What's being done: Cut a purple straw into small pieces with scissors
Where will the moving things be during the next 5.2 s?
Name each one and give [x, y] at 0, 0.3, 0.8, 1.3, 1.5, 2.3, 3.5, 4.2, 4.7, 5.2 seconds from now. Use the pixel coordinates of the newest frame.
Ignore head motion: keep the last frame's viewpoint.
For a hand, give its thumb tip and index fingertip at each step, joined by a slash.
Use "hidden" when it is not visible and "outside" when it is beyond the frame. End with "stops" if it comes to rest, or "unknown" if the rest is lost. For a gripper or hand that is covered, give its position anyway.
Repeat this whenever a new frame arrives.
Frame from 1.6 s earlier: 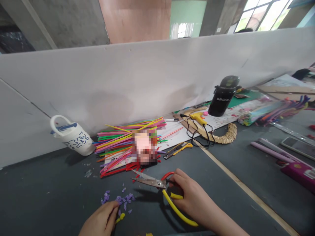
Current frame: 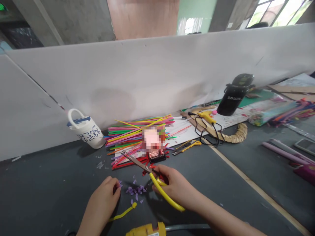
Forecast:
scissors with red and yellow handles: [150, 172] [148, 173] [144, 167] [140, 173] [139, 178] [146, 171] [144, 170] [148, 167] [146, 173] [139, 178]
small purple straw piece: [120, 183] [122, 183] [136, 191] [137, 186] [136, 183] [137, 184] hidden [137, 187] [141, 190] hidden
left hand: [118, 187]/[120, 192] [122, 184]/[121, 189] [138, 186]/[136, 193] [140, 185]/[139, 192] [140, 184]/[141, 196] [139, 184]/[140, 192] [141, 187]/[142, 188] [139, 185]/[141, 191] [143, 189]/[142, 190] [144, 191]/[143, 191]
right hand: [155, 189]/[152, 182] [152, 192]/[152, 185] [138, 190]/[141, 178] [139, 191]/[141, 180] [139, 196]/[141, 183] [140, 190]/[143, 178] [144, 188]/[146, 176] [135, 189]/[143, 177] [143, 189]/[143, 179] [142, 193]/[141, 184]

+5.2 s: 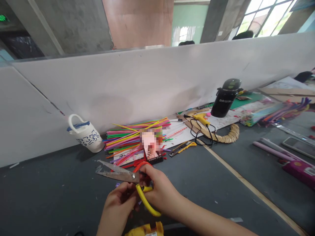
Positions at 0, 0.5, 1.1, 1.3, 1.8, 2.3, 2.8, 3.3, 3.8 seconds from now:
scissors with red and yellow handles: [136, 178] [134, 182] [135, 186] [136, 188] [135, 190] stops
left hand: [142, 191]/[141, 191] [121, 182]/[120, 181] [113, 186]/[109, 182] [113, 185]/[111, 183] [114, 184]/[112, 182] [110, 186]/[108, 182] [109, 185]/[107, 184] [111, 187]/[111, 187] [112, 185]/[113, 186]
right hand: [140, 193]/[139, 184] [128, 216]/[138, 185] [128, 216]/[138, 191] [128, 218]/[139, 193] [125, 225]/[142, 197] [125, 227]/[139, 195] [127, 227]/[138, 192] [125, 230]/[141, 197] [124, 229]/[141, 197]

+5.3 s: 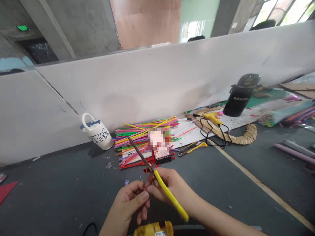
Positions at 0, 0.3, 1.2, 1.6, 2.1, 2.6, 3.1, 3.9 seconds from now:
scissors with red and yellow handles: [155, 172] [155, 172] [150, 177] [151, 176] [151, 176] [152, 175] [155, 173] [145, 192]
small purple straw piece: [146, 189] [146, 190] hidden hidden hidden hidden [136, 179] [120, 183]
left hand: [152, 190]/[150, 197] [152, 192]/[150, 200] [148, 192]/[150, 194] [150, 192]/[150, 194] [151, 192]/[151, 194] [152, 190]/[149, 194] [140, 180]/[137, 182] [123, 186]/[119, 187]
right hand: [151, 190]/[151, 189] [150, 189]/[152, 190] [152, 190]/[152, 190] [152, 191]/[152, 190] [152, 191]/[153, 191] [151, 191]/[153, 190] [148, 194]/[157, 184] [136, 227]/[150, 200]

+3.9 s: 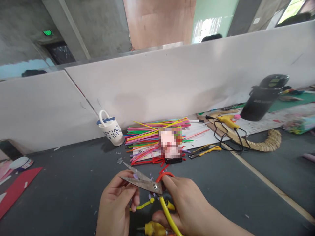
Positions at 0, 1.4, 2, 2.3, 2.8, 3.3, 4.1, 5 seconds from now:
left hand: [139, 180]/[135, 180] [137, 176]/[137, 176] [140, 178]/[139, 181] [141, 177]/[142, 181] [140, 177]/[141, 180] [139, 177]/[138, 179] [144, 182]/[143, 183] [143, 179]/[141, 180]
right hand: [150, 219]/[162, 197] [152, 210]/[165, 193] [149, 218]/[163, 198] [149, 218]/[163, 199] [150, 209]/[165, 199] [150, 216]/[165, 198] [149, 226]/[165, 199] [150, 221]/[165, 196]

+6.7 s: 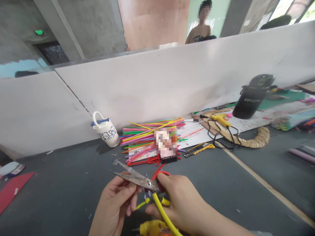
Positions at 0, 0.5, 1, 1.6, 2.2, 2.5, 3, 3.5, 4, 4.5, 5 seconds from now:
scissors with red and yellow handles: [152, 185] [165, 176] [160, 176] [164, 175] stops
small purple straw piece: [133, 178] [141, 183] [148, 186] [121, 172] [122, 173] [123, 173] [124, 174] [125, 174] [127, 175] [125, 175] [134, 177]
smartphone with lit screen: [166, 146] [166, 146] [166, 146] [166, 146] [166, 146] [166, 146] [166, 146] [166, 146] [164, 145] [168, 136] [171, 138]
left hand: [138, 180]/[138, 181] [158, 190]/[156, 194] [150, 187]/[149, 187] [122, 174]/[120, 175] [123, 175]/[121, 175] [123, 176]/[121, 175] [124, 176]/[123, 177] [125, 176]/[124, 177] [127, 176]/[127, 177] [125, 177]/[124, 177] [134, 178]/[134, 181]
right hand: [146, 210]/[160, 194] [158, 187]/[159, 185] [162, 187]/[161, 184] [174, 182]/[172, 174] [172, 168]/[171, 162] [173, 152]/[172, 146] [165, 150]/[164, 144] unknown

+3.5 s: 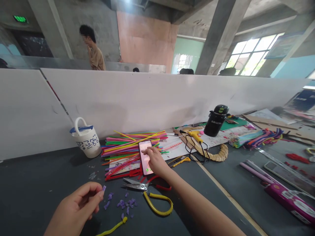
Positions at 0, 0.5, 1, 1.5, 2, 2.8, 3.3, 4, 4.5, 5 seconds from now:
scissors with red and yellow handles: [145, 187] [145, 187] [145, 187] [145, 187] [145, 187] [146, 190] [150, 186] [131, 215] [132, 219] [132, 220]
small purple straw piece: [104, 189] [107, 190] [104, 190] [114, 192] [121, 201] [115, 193] [107, 198] [106, 205] [108, 209] [107, 212]
smartphone with lit screen: [147, 158] [147, 157] [152, 148] [155, 151] stops
left hand: [104, 191]/[102, 192] [107, 191]/[105, 192] [105, 191]/[103, 193] [115, 193]/[114, 196] [123, 201]/[122, 207] [119, 195]/[117, 196] [109, 197]/[111, 201] [107, 207]/[106, 205] [110, 213]/[109, 208] [109, 218]/[111, 212]

